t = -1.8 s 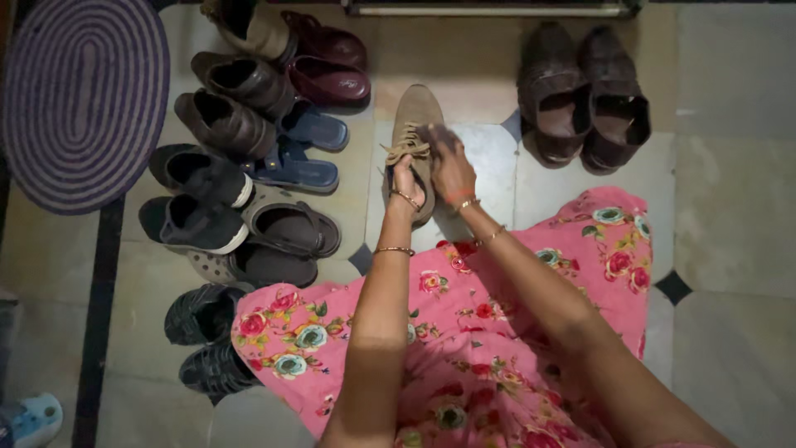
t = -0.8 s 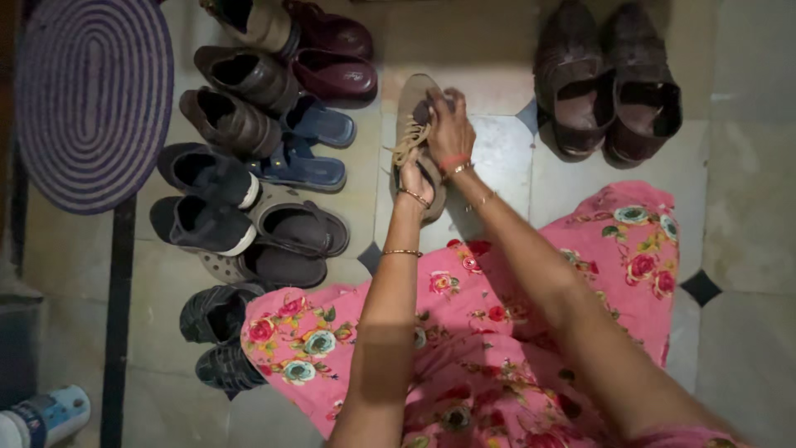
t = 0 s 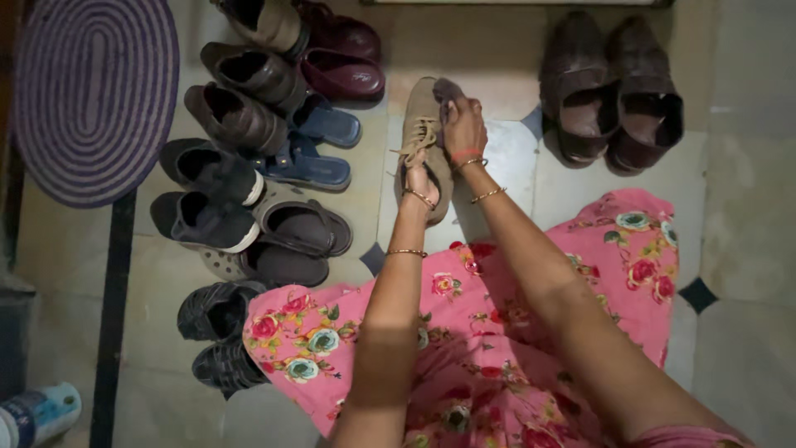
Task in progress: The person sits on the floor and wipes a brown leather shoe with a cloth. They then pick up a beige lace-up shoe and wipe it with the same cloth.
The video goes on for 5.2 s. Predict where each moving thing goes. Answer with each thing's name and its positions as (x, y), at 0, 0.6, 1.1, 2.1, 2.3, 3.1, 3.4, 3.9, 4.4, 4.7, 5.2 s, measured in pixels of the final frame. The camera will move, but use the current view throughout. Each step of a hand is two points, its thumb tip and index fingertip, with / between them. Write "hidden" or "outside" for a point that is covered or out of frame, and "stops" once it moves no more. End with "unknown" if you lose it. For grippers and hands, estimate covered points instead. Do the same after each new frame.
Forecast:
beige lace-up shoe: (424, 143) (427, 141) (427, 137) (428, 163) (427, 163) (431, 160) (437, 156) (421, 157) (423, 157) (429, 150) (428, 149)
dark purple-grey cloth: (448, 97) (457, 173) (453, 107) (459, 111) (456, 115) (399, 182) (400, 174) (430, 126) (445, 122) (419, 159) (426, 154)
left hand: (422, 148)/(431, 138) (418, 146)/(431, 137) (439, 145)/(449, 150) (457, 180)/(447, 151) (456, 178)/(449, 154) (395, 183)/(377, 183) (395, 172)/(377, 177) (428, 169)/(414, 156) (435, 179)/(429, 160) (431, 183)/(425, 159) (439, 177)/(432, 154)
right hand: (451, 104)/(454, 92) (459, 180)/(461, 181) (465, 110)/(470, 100) (459, 127)/(458, 109) (460, 146)/(448, 125) (388, 220)/(377, 215) (386, 212)/(382, 211) (436, 154)/(422, 147) (455, 162)/(436, 144) (426, 195)/(405, 180) (434, 187)/(411, 179)

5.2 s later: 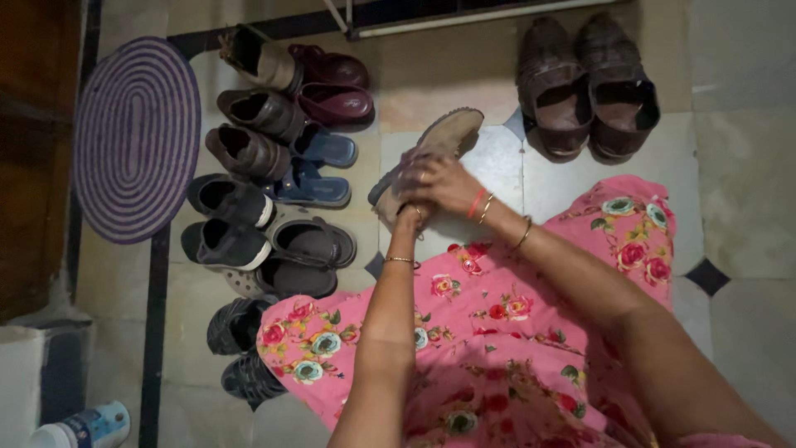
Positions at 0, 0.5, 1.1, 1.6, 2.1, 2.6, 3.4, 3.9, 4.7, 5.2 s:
beige lace-up shoe: (427, 167) (420, 170) (431, 164) (432, 163) (428, 166) (423, 170) (430, 168) (433, 169) (438, 167) (445, 168)
dark purple-grey cloth: (414, 168) (451, 114) (401, 170) (386, 180) (413, 163) (450, 117) (422, 159) (416, 141) (423, 132) (434, 168)
right hand: (424, 198)/(402, 192) (463, 142)/(436, 127) (408, 209)/(381, 202) (385, 216)/(379, 211) (428, 186)/(411, 185) (478, 137)/(451, 131) (421, 170)/(413, 159) (422, 147)/(414, 135) (440, 143)/(422, 125) (435, 180)/(425, 165)

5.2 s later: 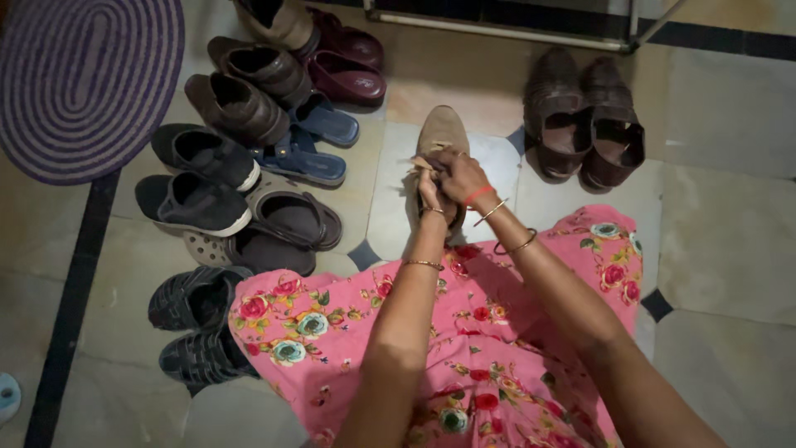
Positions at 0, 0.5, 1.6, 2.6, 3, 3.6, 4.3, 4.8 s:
dark purple-grey cloth: (439, 162) (427, 130) (437, 149) (431, 111) (439, 134) (445, 151) (433, 111) (453, 133)
right hand: (439, 174)/(429, 157) (436, 137)/(434, 115) (440, 164)/(432, 149) (446, 115)/(433, 94) (447, 152)/(432, 130) (449, 167)/(442, 145) (449, 118)/(437, 91) (456, 155)/(450, 128)

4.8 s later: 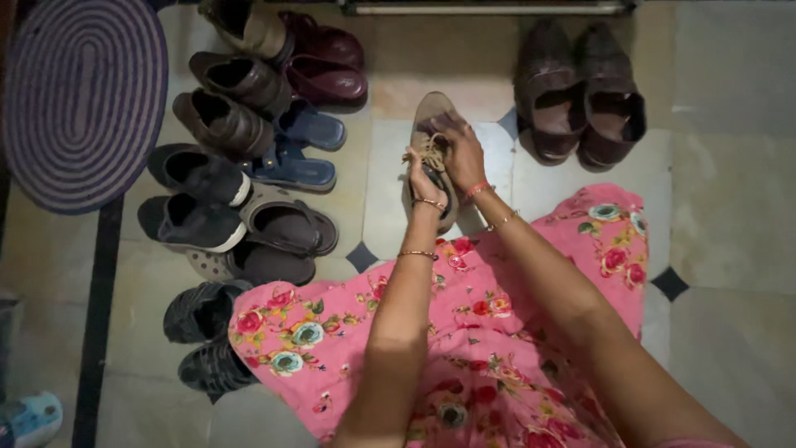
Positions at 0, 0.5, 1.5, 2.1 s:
beige lace-up shoe: (434, 154) (431, 156) (433, 159) (419, 164)
dark purple-grey cloth: (439, 126) (441, 165) (441, 116) (431, 194)
left hand: (406, 149)/(422, 140) (387, 152)/(422, 146) (392, 152)/(420, 144) (374, 160)/(391, 152)
right hand: (445, 149)/(436, 121) (454, 185)/(443, 159) (460, 126)/(445, 107) (449, 208)/(433, 179)

